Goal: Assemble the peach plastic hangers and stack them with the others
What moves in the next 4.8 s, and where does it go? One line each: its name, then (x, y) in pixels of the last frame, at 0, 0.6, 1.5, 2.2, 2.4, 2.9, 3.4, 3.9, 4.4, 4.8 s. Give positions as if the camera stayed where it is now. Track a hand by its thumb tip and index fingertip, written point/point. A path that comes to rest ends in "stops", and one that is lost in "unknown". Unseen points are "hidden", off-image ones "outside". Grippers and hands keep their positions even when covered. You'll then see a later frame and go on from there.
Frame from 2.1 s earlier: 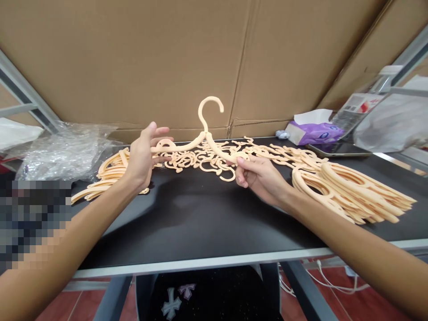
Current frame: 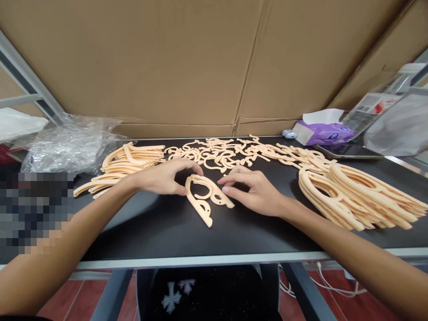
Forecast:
peach folding hanger: (207, 194) (206, 186) (206, 185) (201, 188) (205, 190) stops
left hand: (190, 192)/(204, 178) (205, 198)/(210, 200) (199, 200)/(203, 199) (185, 205)/(183, 202) (190, 205)/(192, 200) (193, 206)/(191, 201) (192, 205)/(198, 199) (191, 203)/(194, 195) (182, 232)/(191, 207) (182, 231)/(192, 206)
right hand: (224, 188)/(216, 187) (220, 201)/(217, 198) (222, 199)/(220, 191) (218, 202)/(217, 198) (217, 202)/(215, 200) (224, 199)/(217, 199) (225, 199)/(211, 195) (226, 200)/(216, 196) (233, 214)/(224, 199) (234, 212)/(225, 198)

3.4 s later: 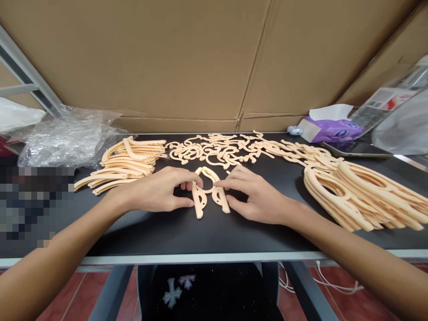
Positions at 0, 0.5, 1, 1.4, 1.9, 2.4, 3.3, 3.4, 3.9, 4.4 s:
peach folding hanger: (209, 187) (209, 187) (208, 189) (208, 189) (214, 189) (241, 202) (359, 195) (358, 196) (354, 195) (339, 193)
left hand: (194, 201)/(200, 195) (193, 200)/(196, 192) (184, 229)/(193, 204) (184, 228)/(194, 203) (182, 228)/(200, 211) (181, 228)/(199, 211) (181, 229)/(198, 212) (181, 229)/(198, 211) (180, 230)/(197, 212) (181, 227)/(194, 210)
right hand: (228, 196)/(214, 192) (229, 197)/(219, 193) (237, 212)/(227, 196) (237, 210)/(228, 196) (216, 221)/(212, 214) (253, 219)/(247, 201) (365, 210)/(359, 197) (364, 210)/(358, 199) (349, 202)/(350, 197) (210, 193)/(213, 190)

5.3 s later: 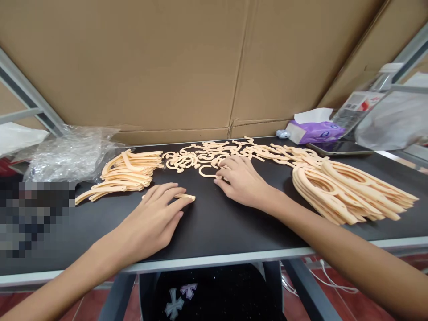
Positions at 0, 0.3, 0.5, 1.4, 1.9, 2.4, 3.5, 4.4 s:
peach hanger hook: (209, 171) (206, 170) (201, 178) (170, 153) (181, 161) (192, 173) (195, 195) (195, 183)
peach hanger arm: (171, 196) (185, 193) (186, 192) (186, 191) (204, 173) (221, 177) (225, 181) (227, 181)
left hand: (179, 210)/(193, 200) (199, 195)/(207, 186) (196, 193)/(198, 191) (181, 163)/(177, 171) (192, 173)/(187, 178) (201, 187)/(199, 191) (197, 197)/(201, 198) (195, 189)/(196, 190)
right hand: (217, 177)/(218, 180) (216, 179)/(217, 178) (217, 174)/(217, 176) (207, 194)/(200, 194) (218, 165)/(216, 164) (198, 187)/(202, 187) (215, 189)/(209, 188) (210, 189)/(211, 194)

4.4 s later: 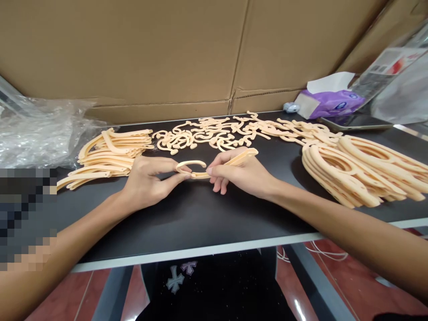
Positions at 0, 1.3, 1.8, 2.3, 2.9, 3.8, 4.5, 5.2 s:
peach hanger hook: (189, 167) (176, 169) (186, 164) (187, 169) (183, 141) (105, 132) (164, 132) (183, 149)
peach hanger arm: (229, 163) (218, 148) (224, 143) (227, 142) (233, 132) (142, 157) (147, 166) (151, 172)
peach hanger arm: hidden (86, 178) (101, 175) (114, 173) (184, 195) (169, 188) (195, 155) (214, 158)
left hand: (189, 173)/(191, 175) (199, 179)/(203, 166) (140, 156)/(152, 154) (136, 157)/(139, 157) (202, 195)/(209, 186) (174, 152)/(172, 149) (177, 162)/(172, 159) (189, 174)/(187, 174)
right hand: (207, 174)/(208, 179) (204, 150)/(204, 154) (210, 143)/(210, 150) (210, 143)/(211, 150) (218, 131)/(221, 139) (190, 200)/(188, 186) (217, 150)/(214, 157) (194, 169)/(197, 167)

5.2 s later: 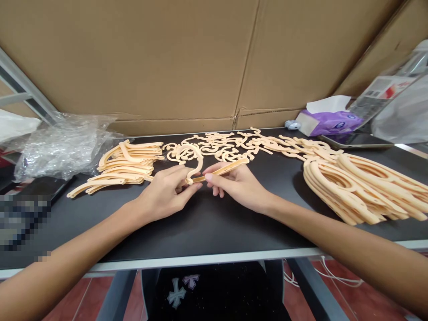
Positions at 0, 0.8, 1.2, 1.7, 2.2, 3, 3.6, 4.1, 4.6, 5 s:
peach hanger hook: (193, 160) (206, 186) (207, 198) (206, 201) (206, 197) (188, 182) (186, 139) (194, 143) (190, 155) (190, 155)
peach hanger arm: (164, 180) hidden hidden hidden hidden hidden (185, 174) (179, 174) (164, 185) (164, 185)
peach hanger arm: (222, 170) (241, 158) (243, 160) (242, 166) (238, 168) (242, 167) (222, 160) (219, 173) (214, 176) (214, 176)
left hand: (197, 183)/(195, 183) (193, 180)/(196, 179) (194, 183)/(197, 184) (193, 187)/(199, 188) (192, 188)/(192, 191) (194, 183)/(191, 185) (193, 173)/(191, 175) (188, 171)/(186, 177) (215, 215)/(220, 194) (218, 227)/(225, 200)
right hand: (203, 179)/(204, 177) (221, 167)/(218, 165) (222, 170)/(215, 165) (222, 173)/(214, 172) (220, 177)/(213, 176) (220, 175)/(217, 175) (229, 148)/(225, 152) (215, 177)/(217, 177) (229, 161)/(223, 163) (251, 160)/(239, 163)

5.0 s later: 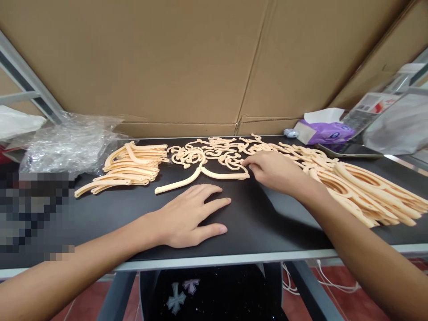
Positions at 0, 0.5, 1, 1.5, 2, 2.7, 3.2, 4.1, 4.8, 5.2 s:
peach hanger hook: (198, 157) (198, 157) (198, 157) (198, 157) (198, 157) (198, 157) (198, 157) (198, 157) (198, 161) (172, 164)
peach hanger arm: (179, 184) (179, 184) (179, 184) (179, 184) (179, 184) (179, 184) (179, 184) (179, 184) (162, 191) (152, 193)
peach hanger arm: (225, 176) (225, 176) (225, 176) (225, 176) (225, 176) (225, 176) (225, 176) (225, 176) (222, 185) (213, 186)
peach hanger end clip: hidden hidden hidden hidden hidden (269, 137) (219, 181) (238, 171) (236, 180) (231, 180)
left hand: (225, 229)/(230, 203) (225, 230)/(230, 204) (224, 231)/(230, 204) (223, 228)/(230, 203) (216, 208)/(221, 195) (206, 193)/(216, 186) (210, 194)/(210, 199) (214, 199)/(219, 191) (211, 197)/(215, 190) (210, 197)/(218, 190)
right hand: (255, 165)/(242, 167) (249, 171)/(242, 173) (250, 171)/(243, 174) (261, 160)/(257, 166) (274, 158)/(266, 157) (272, 135)/(263, 135) (229, 160)/(229, 153) (230, 160)/(230, 164) (232, 189)/(231, 188) (225, 187)/(223, 185)

